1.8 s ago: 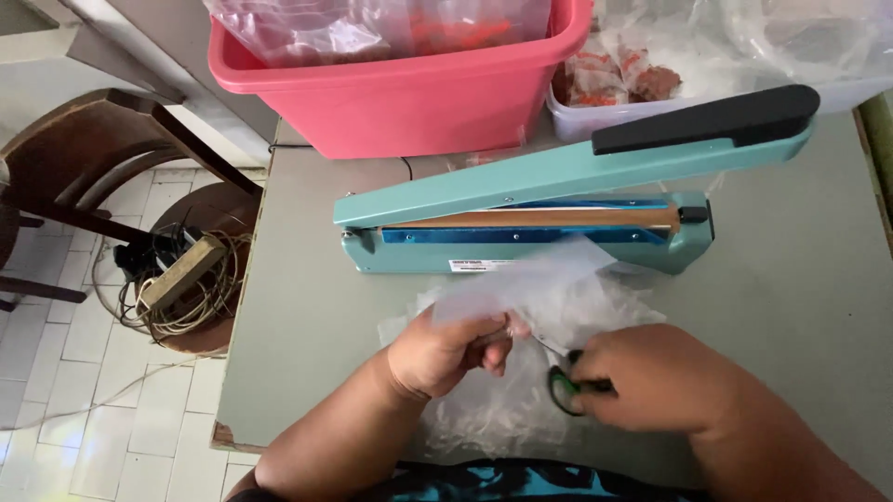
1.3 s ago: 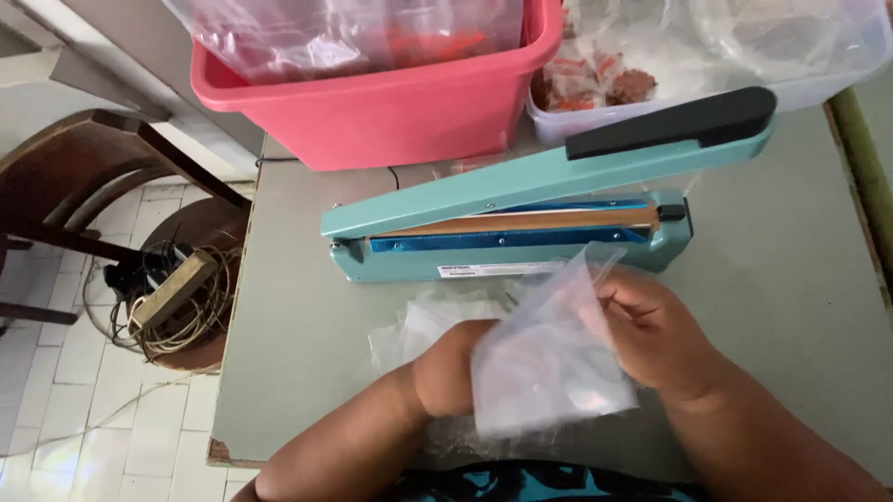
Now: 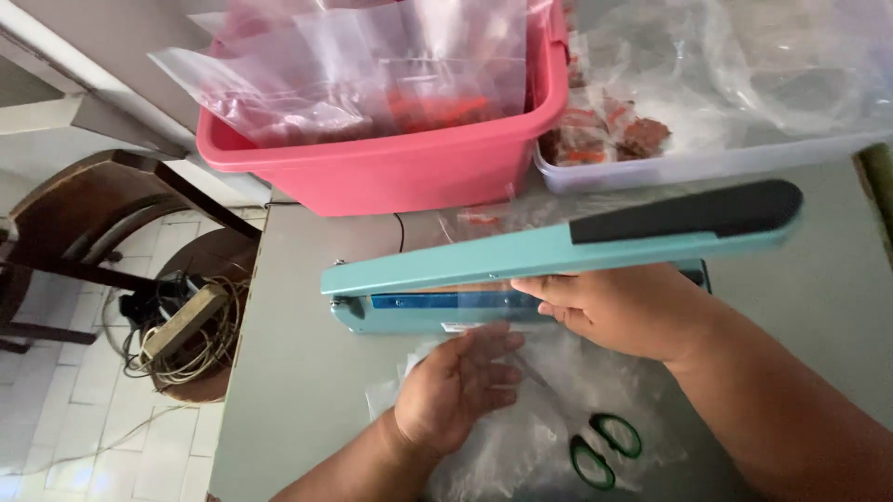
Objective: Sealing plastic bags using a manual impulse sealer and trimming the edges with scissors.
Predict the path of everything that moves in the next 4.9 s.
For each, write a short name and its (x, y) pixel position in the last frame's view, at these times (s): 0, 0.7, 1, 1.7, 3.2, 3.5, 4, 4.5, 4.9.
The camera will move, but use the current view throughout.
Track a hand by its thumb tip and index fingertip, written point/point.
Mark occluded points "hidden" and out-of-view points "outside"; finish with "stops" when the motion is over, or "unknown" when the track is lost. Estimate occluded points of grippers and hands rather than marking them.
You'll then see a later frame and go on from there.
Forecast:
teal impulse sealer: (537, 275) (537, 275) (537, 275) (514, 286) (514, 290) stops
small clear plastic bag: (511, 323) (510, 320) (511, 326) (511, 333) (510, 341) stops
left hand: (469, 332)/(510, 328) (463, 330)/(503, 326) (461, 331)/(498, 323) (460, 333)/(493, 326) (461, 336)/(480, 329) stops
right hand: (549, 309)/(515, 280) (542, 315)/(545, 268) (649, 333)/(676, 274) (610, 276)/(666, 256) (607, 277)/(629, 271) (605, 280)/(624, 268) (607, 280)/(627, 266) (602, 278)/(652, 274) (599, 276)/(644, 279)

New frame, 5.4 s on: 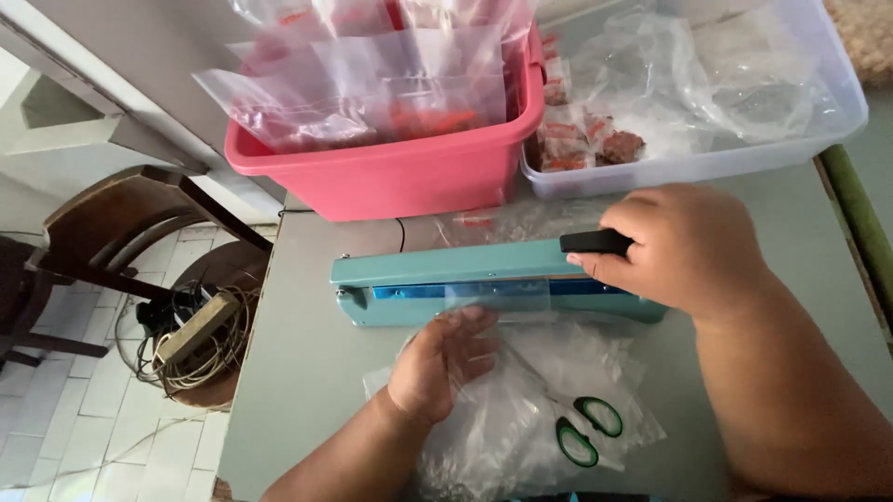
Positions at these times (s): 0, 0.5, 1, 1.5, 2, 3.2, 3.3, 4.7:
teal impulse sealer: (502, 279) (509, 260) stops
small clear plastic bag: (498, 323) (499, 320) (499, 317) (493, 314) (498, 318) (491, 308) (492, 304) (538, 362)
left hand: (454, 317)/(477, 313) (453, 312)/(483, 312) (442, 325)/(477, 312) (430, 326)/(465, 313) (437, 322)/(470, 310) (455, 314)/(483, 301) (450, 317)/(474, 304) (465, 339)/(470, 346)
right hand: (584, 250)/(638, 252) (668, 229)/(677, 161) (674, 235)/(681, 238) (706, 271)/(683, 272) (682, 284)/(673, 275) (526, 290)/(532, 323) (534, 297)/(528, 325) (599, 333)/(592, 329)

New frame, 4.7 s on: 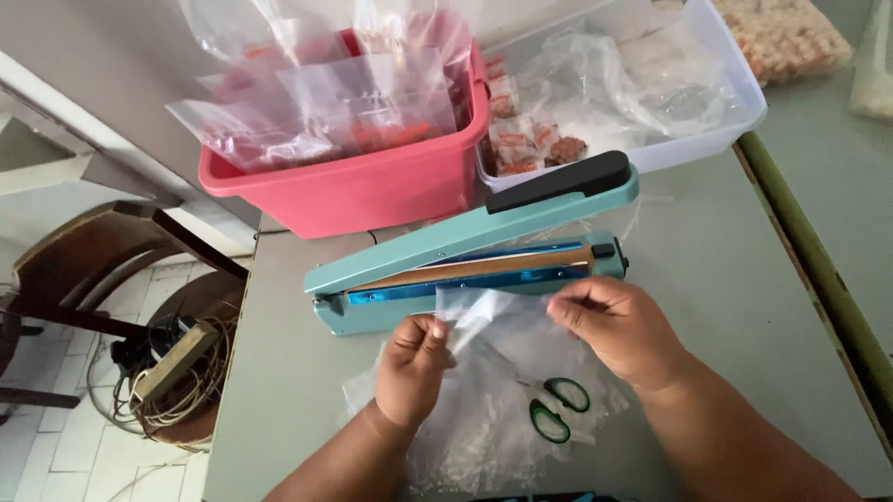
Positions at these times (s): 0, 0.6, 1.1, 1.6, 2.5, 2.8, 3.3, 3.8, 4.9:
small clear plastic bag: (505, 342) (485, 274) (503, 396) (512, 400) (536, 366) (521, 372) (462, 306) (489, 319) (538, 265)
left hand: (438, 328)/(443, 336) (442, 319)/(430, 320) (469, 341)/(460, 342) (490, 368)/(489, 363) (490, 358)/(477, 397) (493, 375)/(489, 371) (498, 365)/(489, 356) (458, 354)/(464, 341) (463, 444)/(432, 365)
right hand: (555, 307)/(549, 306) (551, 328)/(538, 287) (507, 336)/(504, 339) (493, 355)/(489, 365) (546, 308)/(549, 334) (521, 342)/(529, 354) (520, 331)/(523, 351) (560, 314)/(556, 330) (603, 268)/(575, 251)

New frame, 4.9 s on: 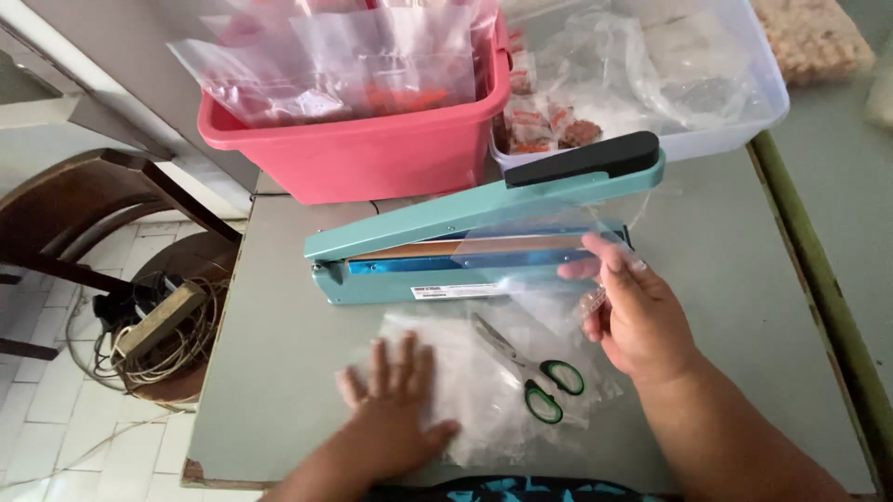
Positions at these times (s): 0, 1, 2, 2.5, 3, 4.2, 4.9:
small clear plastic bag: (547, 251) (536, 255) (466, 205) (539, 196) (486, 180) (499, 208) (596, 239)
left hand: (456, 424)/(429, 344) (500, 281)/(519, 267) (426, 227)/(445, 223) (494, 266)/(491, 232) (495, 275)/(442, 180) (478, 258)/(445, 284) (522, 307)/(515, 294)
right hand: (614, 258)/(585, 239) (572, 305)/(558, 277) (530, 276)/(528, 263) (566, 243)/(563, 236) (594, 223)/(588, 213) (545, 278)/(540, 259) (608, 247)/(592, 244)

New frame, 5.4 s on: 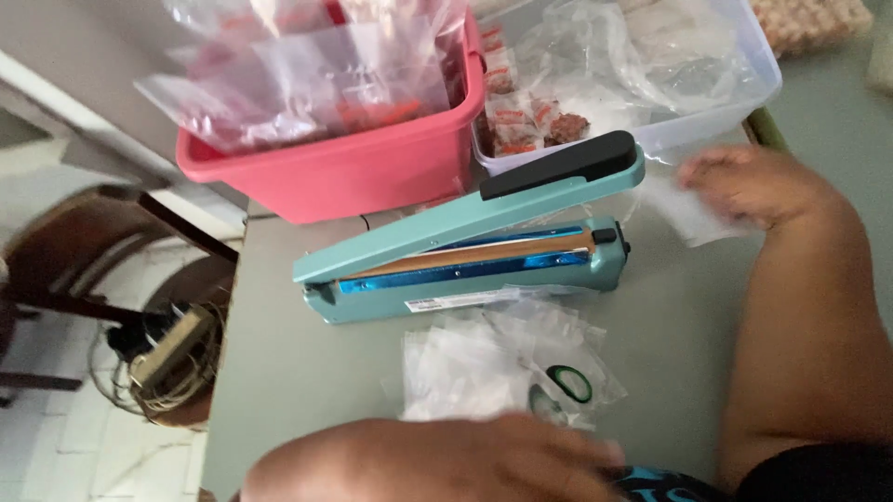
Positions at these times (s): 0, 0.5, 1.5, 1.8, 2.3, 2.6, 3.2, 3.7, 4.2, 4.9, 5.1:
small clear plastic bag: (694, 199) (698, 232) stops
small clear plastic bag: hidden hidden (484, 326) (485, 278) (513, 277) (510, 292) (521, 315) (494, 291) stops
left hand: outside (510, 383)/(501, 335) (491, 295)/(490, 293) (450, 265)/(436, 263) (445, 299)/(464, 263) (467, 294)/(488, 271) (482, 279)/(503, 287) (458, 290)/(480, 285) (456, 288)/(484, 297) stops
right hand: (682, 176)/(679, 184) (682, 202)/(686, 214) (687, 204)/(738, 219) (573, 320)/(562, 271) (586, 250)/(573, 247) (568, 253)/(558, 256) (527, 274)/(520, 277) (513, 249)/(509, 254) (509, 261)/(498, 250) (570, 211)/(587, 155) (555, 226)/(570, 174)

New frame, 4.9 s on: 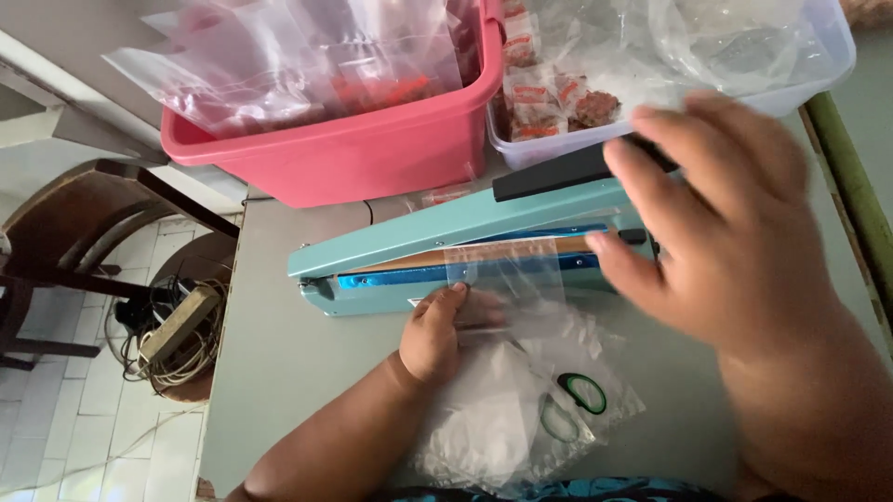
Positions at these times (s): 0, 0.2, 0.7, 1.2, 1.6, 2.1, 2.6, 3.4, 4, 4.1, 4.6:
teal impulse sealer: (480, 240) (477, 253) (468, 264) stops
right hand: (596, 225)/(621, 157) (575, 231)/(597, 173) (584, 247)/(603, 211) (586, 250)/(614, 225) (593, 251)/(625, 236) (594, 251)/(616, 227) (593, 252)/(624, 240) (594, 253)/(615, 233) (592, 251)/(622, 237) stops

